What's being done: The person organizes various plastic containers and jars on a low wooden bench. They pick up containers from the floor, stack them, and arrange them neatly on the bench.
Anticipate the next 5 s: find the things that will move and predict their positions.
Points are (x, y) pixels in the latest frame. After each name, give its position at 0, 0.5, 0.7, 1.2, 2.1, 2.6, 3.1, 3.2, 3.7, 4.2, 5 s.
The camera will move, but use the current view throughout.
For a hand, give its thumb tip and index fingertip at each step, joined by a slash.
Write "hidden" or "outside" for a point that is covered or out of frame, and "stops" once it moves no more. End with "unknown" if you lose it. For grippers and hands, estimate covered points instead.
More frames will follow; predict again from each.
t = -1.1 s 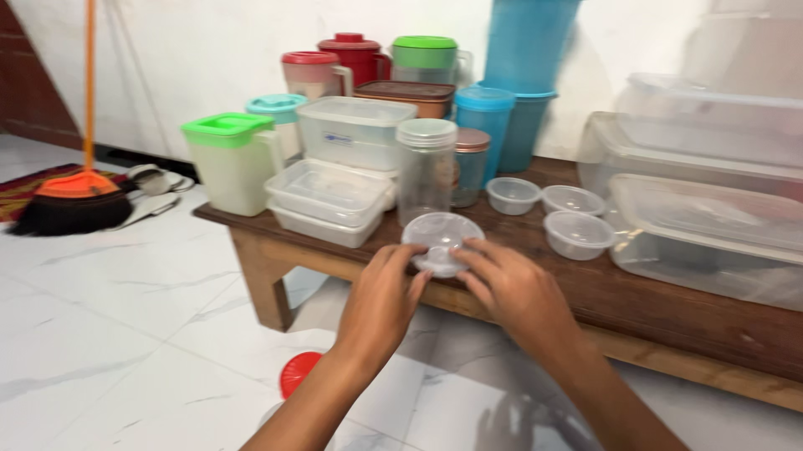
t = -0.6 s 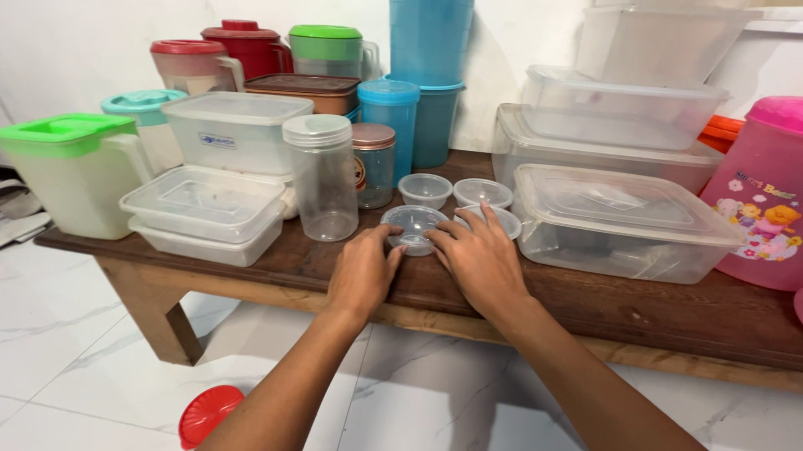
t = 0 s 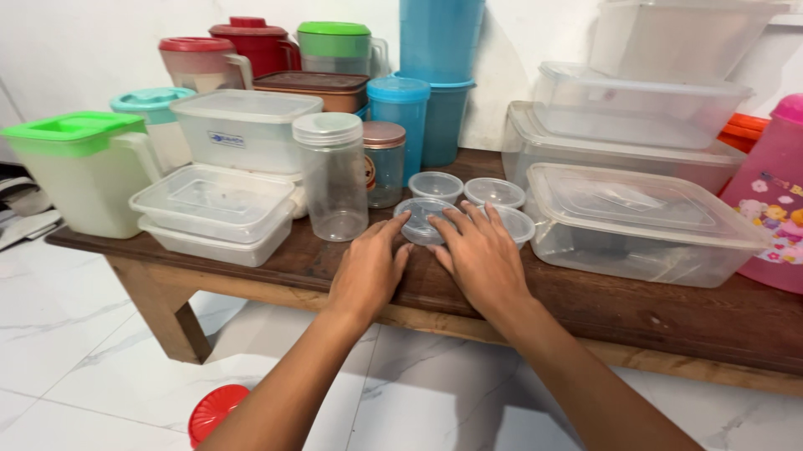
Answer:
small round clear lidded tub: (424, 220) (424, 203) stops
small round tub with red lid: (218, 417) (218, 417) (218, 417) (218, 405) (363, 267) (409, 246) (415, 230) stops
short clear jar with white lid: outside outside outside outside outside outside outside outside outside outside (278, 392)
left hand: (409, 246)/(406, 211) (183, 398)/(174, 365) (169, 437)/(163, 412) (190, 428)/(192, 411) (359, 296)/(338, 253) (415, 273)/(389, 230) (421, 257)/(397, 216) (421, 255)/(398, 213) (313, 307)/(286, 259) outside (243, 429)/(236, 384)
right hand: (432, 248)/(434, 214) (249, 376)/(246, 344) (235, 411)/(229, 380) (244, 429)/(232, 396) (383, 293)/(391, 255) (476, 270)/(481, 240) (475, 255)/(484, 229) (474, 254)/(483, 227) (346, 320)/(344, 287) outside (285, 434)/(303, 363)

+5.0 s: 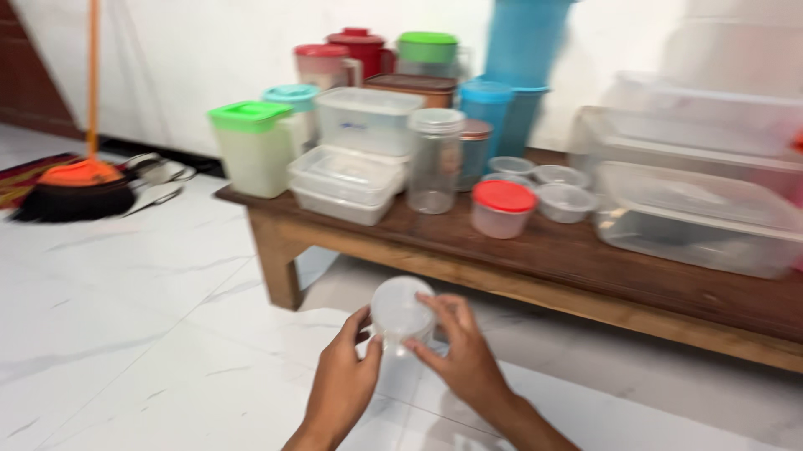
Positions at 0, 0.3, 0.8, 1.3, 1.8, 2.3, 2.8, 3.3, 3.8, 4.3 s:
short clear jar with white lid: (403, 316) (530, 258) (578, 228) (568, 218) (568, 227) stops
left hand: (380, 338)/(368, 309) (505, 288)/(486, 245) (571, 251)/(548, 216) (556, 245)/(544, 215) (534, 253)/(528, 223) (424, 304)/(400, 241) unknown
right hand: (408, 346)/(420, 298) (537, 288)/(560, 238) (581, 237)/(605, 207) (568, 236)/(602, 202) (668, 279)/(695, 247) outside unknown

